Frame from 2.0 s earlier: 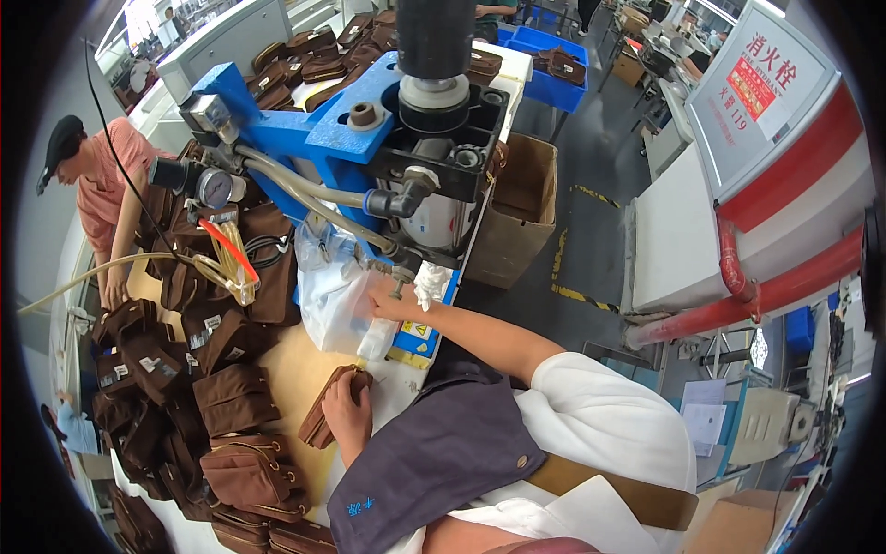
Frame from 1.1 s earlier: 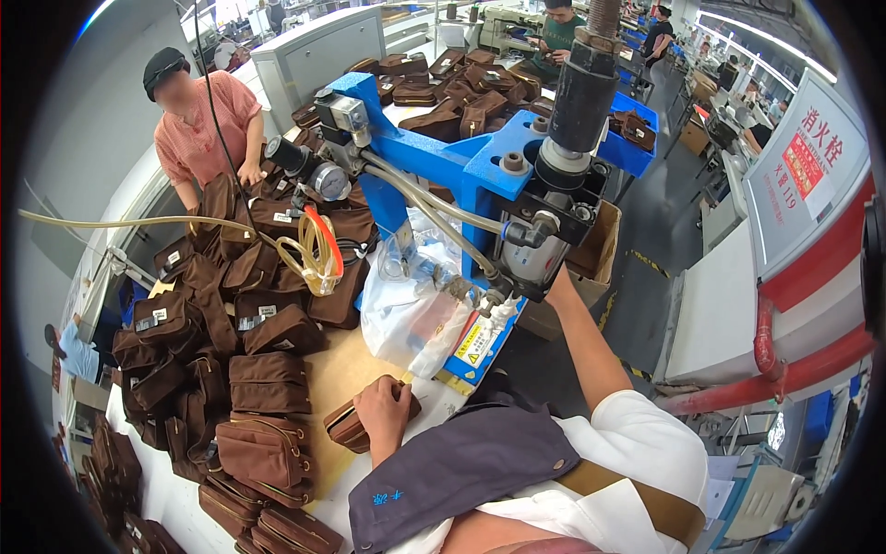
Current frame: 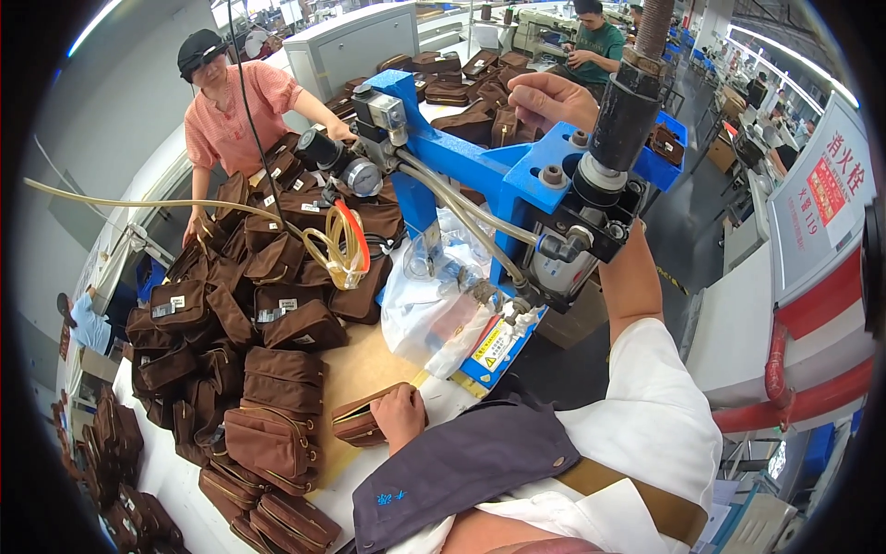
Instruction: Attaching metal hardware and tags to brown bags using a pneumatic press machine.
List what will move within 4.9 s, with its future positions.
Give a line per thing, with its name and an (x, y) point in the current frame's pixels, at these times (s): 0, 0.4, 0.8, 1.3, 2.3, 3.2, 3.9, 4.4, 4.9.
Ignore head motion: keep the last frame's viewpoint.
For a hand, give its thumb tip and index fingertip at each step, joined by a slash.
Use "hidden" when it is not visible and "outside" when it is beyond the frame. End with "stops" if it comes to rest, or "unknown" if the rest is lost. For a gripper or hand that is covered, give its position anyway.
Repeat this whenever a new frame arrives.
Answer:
brown zippered pouch: (371, 415) (370, 416) (369, 416) (368, 417) (371, 421) (377, 389) (410, 373) (399, 371) (415, 379)
small gold metal zipper pull: hidden (458, 67) (387, 69) (391, 71) hidden hidden (404, 362) (417, 352) hidden
left hand: (416, 394)/(412, 394) (415, 392)/(413, 392) (415, 391)/(413, 392) (413, 390)/(411, 392) (418, 394)/(414, 392) (403, 377)/(398, 376) (401, 361)/(398, 362) (422, 363)/(409, 349) (429, 368)/(422, 358)
right hand: (518, 90)/(507, 82) (481, 56)/(464, 45) (401, 63)/(392, 58) (406, 69)/(396, 69) (389, 72)/(390, 73) (564, 291)/(558, 284) (409, 363)/(404, 356) (426, 346)/(418, 338) (428, 361)/(416, 344)

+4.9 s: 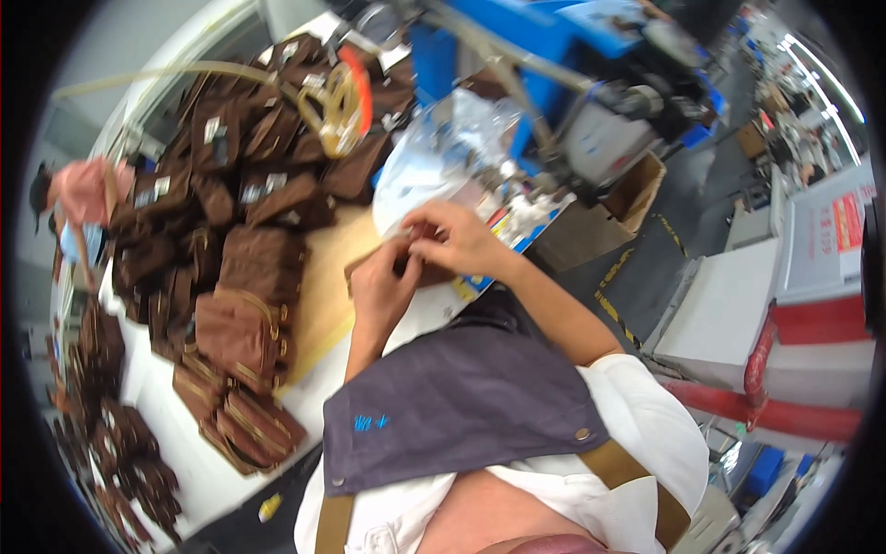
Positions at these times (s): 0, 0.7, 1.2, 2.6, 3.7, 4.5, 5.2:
brown zippered pouch: (401, 266) (527, 301) (543, 263) (537, 246) (678, 199) (643, 185) (645, 120)
small gold metal zipper pull: hidden hidden (541, 228) hidden (659, 166) hidden hidden
left hand: (419, 255)/(413, 244) (520, 265)/(519, 259) (533, 221)/(528, 224) (527, 195)/(527, 196) (657, 161)/(654, 164) (690, 208)/(690, 205) (534, 168)/(508, 153)
right hand: (419, 248)/(409, 226) (520, 290)/(523, 278) (546, 253)/(546, 231) (545, 222)/(537, 204) (687, 192)/(664, 167) (649, 172)/(658, 191) (645, 93)/(644, 99)

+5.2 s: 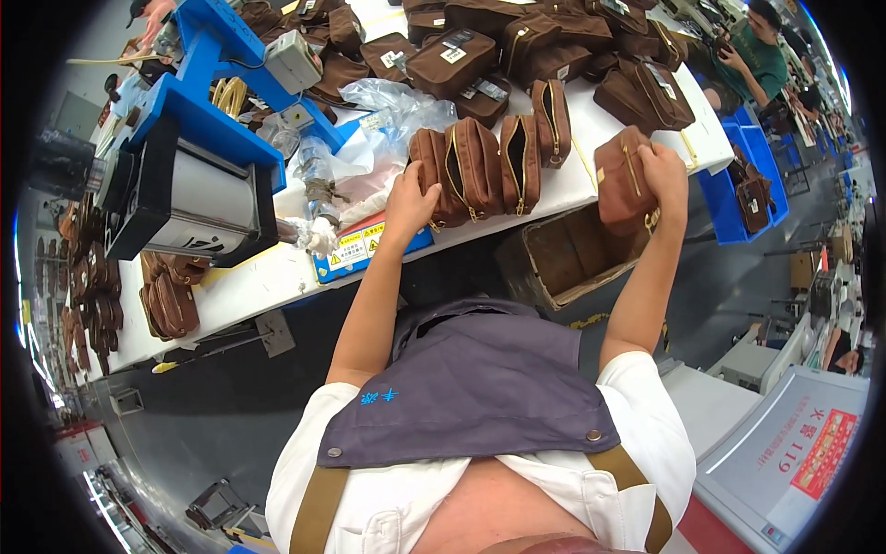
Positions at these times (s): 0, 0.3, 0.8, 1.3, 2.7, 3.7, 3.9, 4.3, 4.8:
brown zippered pouch: (626, 180) (582, 106) (579, 147) (578, 177) (201, 407) (149, 432) (139, 430) (126, 429) (112, 418)
bunch of brown zippered pouches: (487, 163) (488, 159) (488, 169) (492, 184) (201, 460) (153, 466) (142, 460) (130, 455) (113, 442)
left hand: (437, 186)/(418, 162) (458, 181)/(432, 152) (495, 176)/(454, 148) (504, 192)/(481, 146) (227, 462)/(212, 458) (168, 468)/(165, 468) (156, 462)/(153, 462) (142, 457)/(140, 458) (123, 444)/(121, 444)
right hand: (638, 145)/(641, 153) (561, 108)/(581, 113) (569, 166)/(571, 154) (560, 200)/(557, 186) (219, 434)/(218, 426) (159, 447)/(159, 444) (147, 442)/(148, 440) (133, 439)/(133, 436) (118, 428)/(117, 424)

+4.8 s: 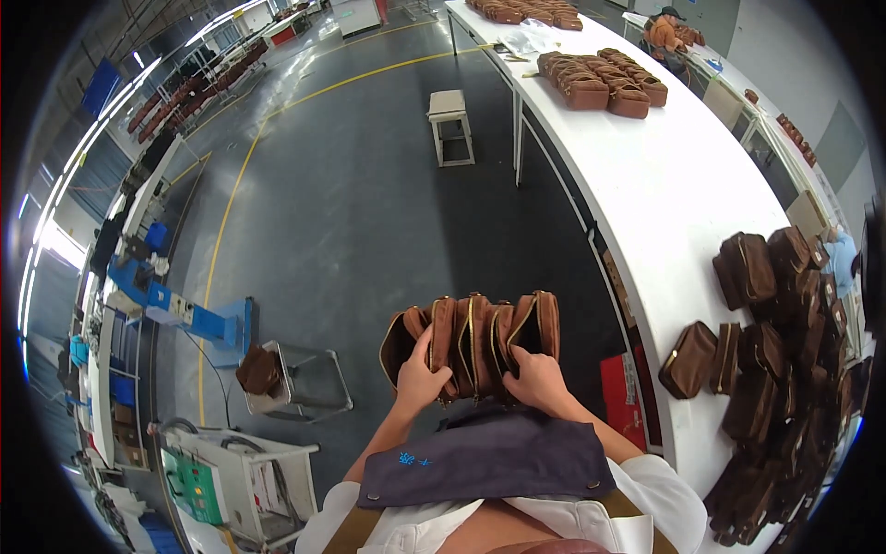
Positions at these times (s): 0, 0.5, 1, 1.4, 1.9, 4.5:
brown zippered pouch: (534, 330) (573, 189) (626, 152) (628, 147) (668, 129) hidden
bunch of brown zippered pouches: (451, 346) (511, 180) (591, 120) (601, 115) (600, 112) hidden
left hand: (445, 367)/(430, 324) (500, 195)/(500, 169) (580, 116)/(595, 106) (594, 112)/(603, 101) (596, 129)/(605, 122) unknown
right hand: (507, 373)/(514, 354) (549, 210)/(556, 208) (598, 149)/(610, 152) (604, 139)/(617, 146) (657, 126)/(664, 130) unknown

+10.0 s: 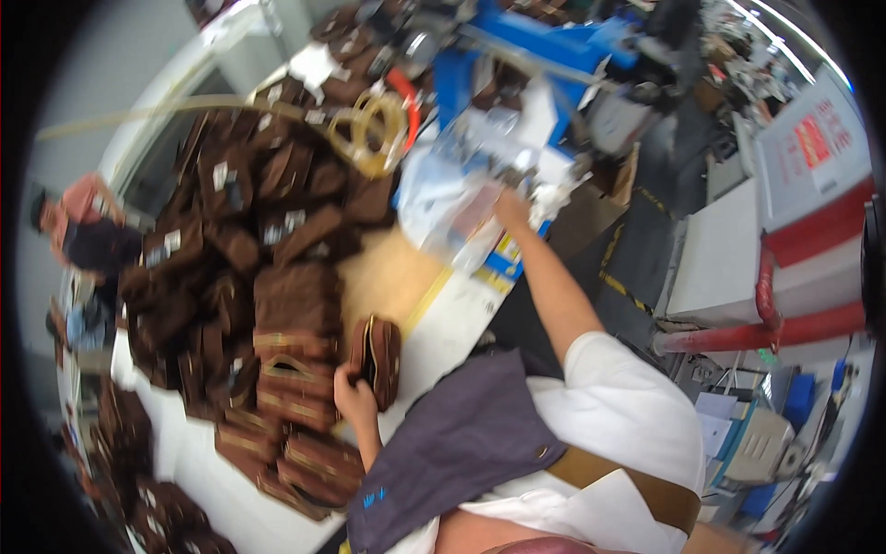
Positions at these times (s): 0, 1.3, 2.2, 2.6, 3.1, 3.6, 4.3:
brown zippered pouch: (374, 360) (385, 343) (377, 323) stops
left hand: (358, 383)/(356, 370) (402, 319)/(390, 340) (410, 300)/(401, 308) stops
right hand: (494, 201)/(498, 198) (532, 155)/(529, 158) outside outside outside outside outside

